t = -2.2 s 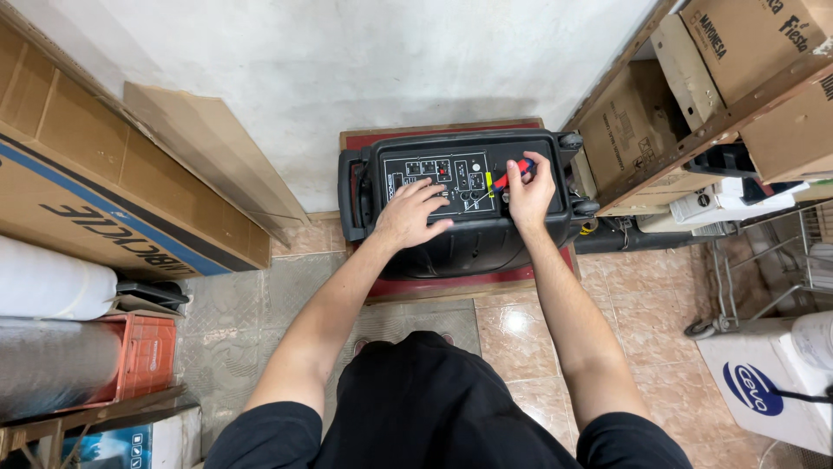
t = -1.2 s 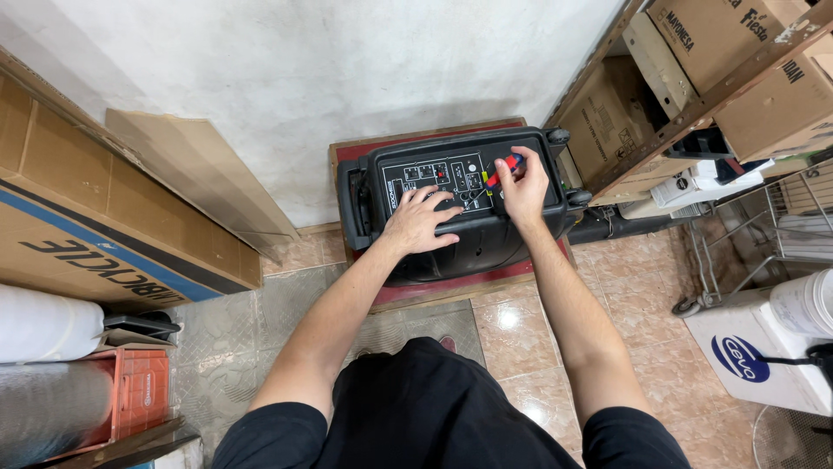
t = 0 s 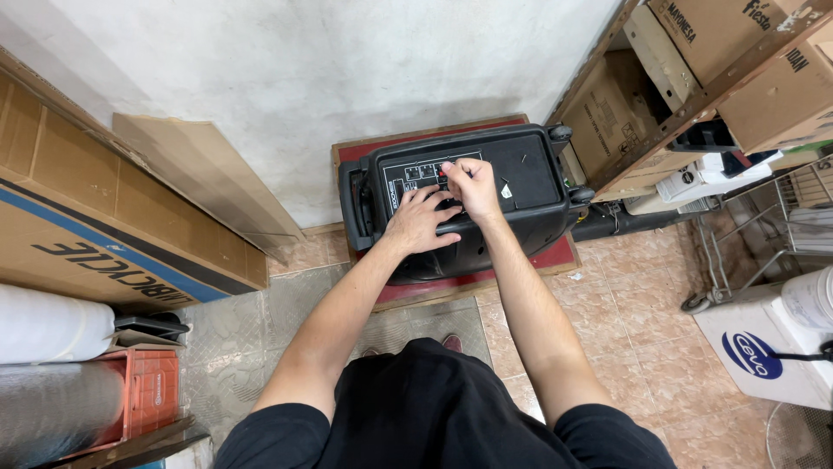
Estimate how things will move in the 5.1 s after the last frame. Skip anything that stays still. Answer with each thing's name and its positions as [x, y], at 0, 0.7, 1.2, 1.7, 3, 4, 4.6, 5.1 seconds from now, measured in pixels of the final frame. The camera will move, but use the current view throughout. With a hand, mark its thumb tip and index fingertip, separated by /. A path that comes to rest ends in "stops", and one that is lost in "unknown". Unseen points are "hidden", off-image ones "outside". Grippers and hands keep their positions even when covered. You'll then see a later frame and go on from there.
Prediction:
red and blue screwdriver: [456, 182] [474, 186] [466, 178] [461, 184] [465, 172] [467, 178] stops
left hand: [457, 239]/[458, 212] [465, 198]/[470, 186] [470, 191]/[465, 186] [476, 194]/[458, 181] [465, 186]/[465, 141] [477, 173]/[482, 160] [471, 171]/[478, 160] [468, 175]/[472, 166]
right hand: [441, 160]/[455, 189] [473, 174]/[483, 171] [470, 182]/[459, 183] [458, 172]/[476, 170] [475, 174]/[461, 153] [456, 200]/[458, 196] [454, 200]/[453, 195] [454, 208]/[456, 204]

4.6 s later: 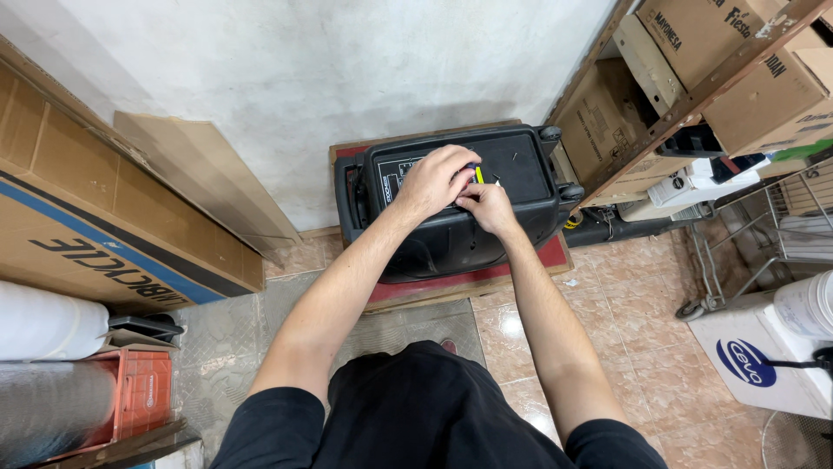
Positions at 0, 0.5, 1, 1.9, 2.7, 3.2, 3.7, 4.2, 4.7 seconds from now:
red and blue screwdriver: [466, 179] [463, 181] [464, 178] [461, 177] [463, 177] [469, 180] [466, 177] [443, 168] [425, 175]
left hand: [471, 171]/[478, 160] [469, 174]/[472, 165] [470, 174]/[477, 164] [464, 173]/[473, 157] [462, 180]/[473, 161] [474, 177]/[481, 165] [468, 181]/[477, 162] [445, 169]/[448, 150] [431, 177]/[434, 160]
right hand: [455, 201]/[454, 196] [454, 209]/[456, 205] [456, 208]/[453, 204] [455, 214]/[458, 210] [454, 214]/[462, 213] [454, 213]/[462, 213] [455, 211]/[461, 210] [503, 188]/[504, 180] [422, 203]/[421, 198]

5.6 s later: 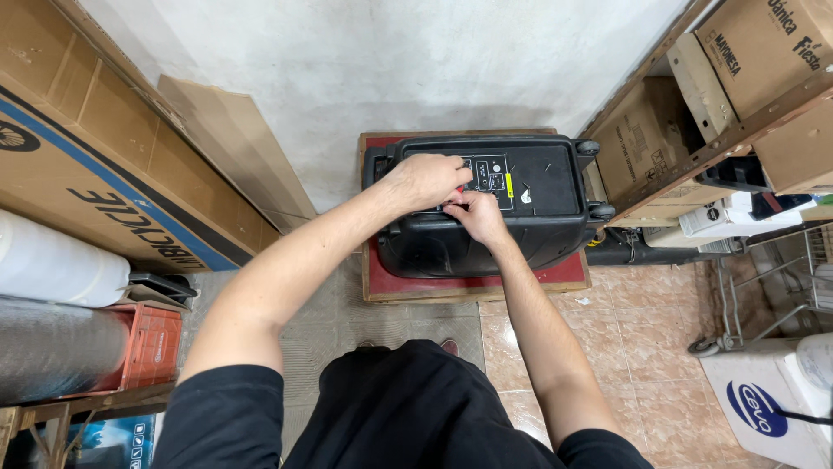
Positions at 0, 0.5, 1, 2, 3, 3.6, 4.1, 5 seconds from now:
left hand: [463, 200]/[463, 181] [461, 197]/[447, 183] [446, 187]/[446, 171] [458, 185]/[463, 168] [454, 186]/[468, 166] [466, 190]/[466, 167] [462, 189]/[460, 172] [460, 188]/[458, 170]
right hand: [444, 209]/[444, 203] [442, 235]/[460, 216] stops

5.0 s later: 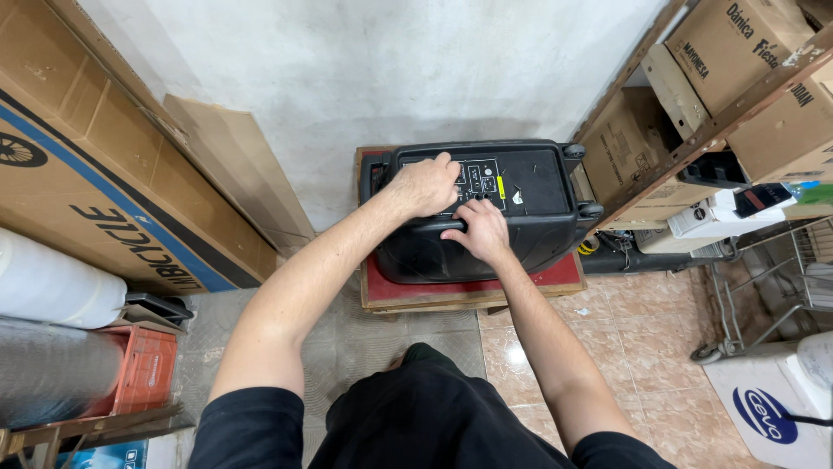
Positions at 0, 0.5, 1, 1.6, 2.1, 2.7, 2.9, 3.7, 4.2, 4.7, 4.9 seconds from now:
red and blue screwdriver: hidden hidden [464, 186] [454, 184] [452, 194] stops
left hand: [457, 190]/[453, 173] [460, 186]/[464, 169] [462, 201]/[461, 194] [457, 207]/[458, 203] stops
right hand: [440, 237]/[456, 220] [440, 237]/[456, 219] [448, 185]/[461, 158] [457, 197]/[454, 188] [433, 178]/[466, 182] [458, 197]/[446, 204] [432, 189]/[453, 163] [463, 197]/[455, 201] [423, 171]/[459, 183] [453, 195]/[450, 205] [449, 193]/[455, 184]

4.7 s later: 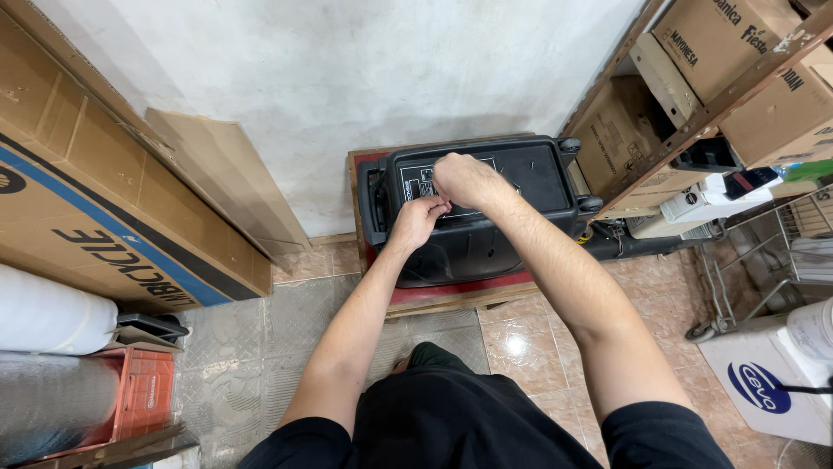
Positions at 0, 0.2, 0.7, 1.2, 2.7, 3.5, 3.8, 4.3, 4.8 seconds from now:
red and blue screwdriver: [445, 199] [444, 198] [442, 194] [433, 181] [405, 162] [409, 181] [409, 180] [405, 186] [407, 202]
left hand: [450, 207]/[450, 204] [450, 209]/[450, 204] [449, 210]/[446, 203] [443, 205]/[441, 200] [418, 189]/[423, 181] [409, 204]/[413, 205] [409, 203]/[413, 203] [411, 207]/[414, 208] [414, 213]/[413, 216]
right hand: [449, 193]/[446, 204] [444, 191]/[449, 182] [455, 196]/[443, 204] [444, 220]/[446, 213] [429, 192]/[426, 189] [417, 206]/[413, 202] [421, 171]/[415, 164] [405, 159]/[404, 170] [385, 179]/[413, 193]

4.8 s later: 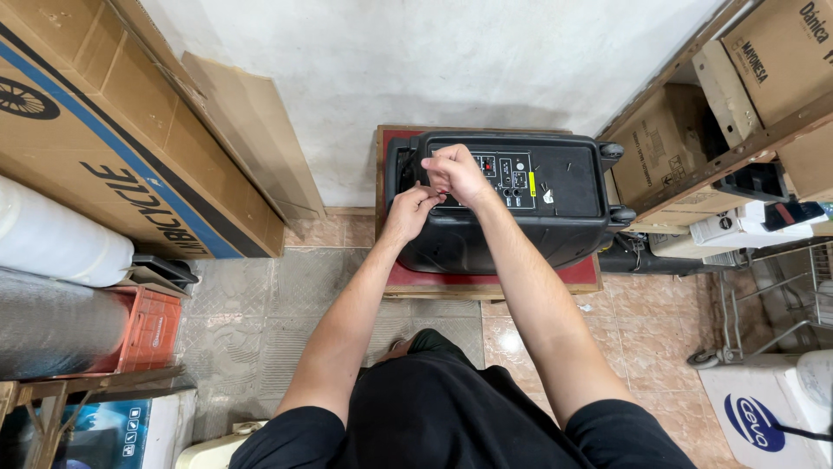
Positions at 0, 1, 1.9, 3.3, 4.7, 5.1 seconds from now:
right hand: [420, 158]/[446, 176] [455, 185]/[444, 189] [433, 179]/[450, 163] [440, 171]/[458, 167] [449, 176]/[441, 166] [431, 170]/[451, 164]

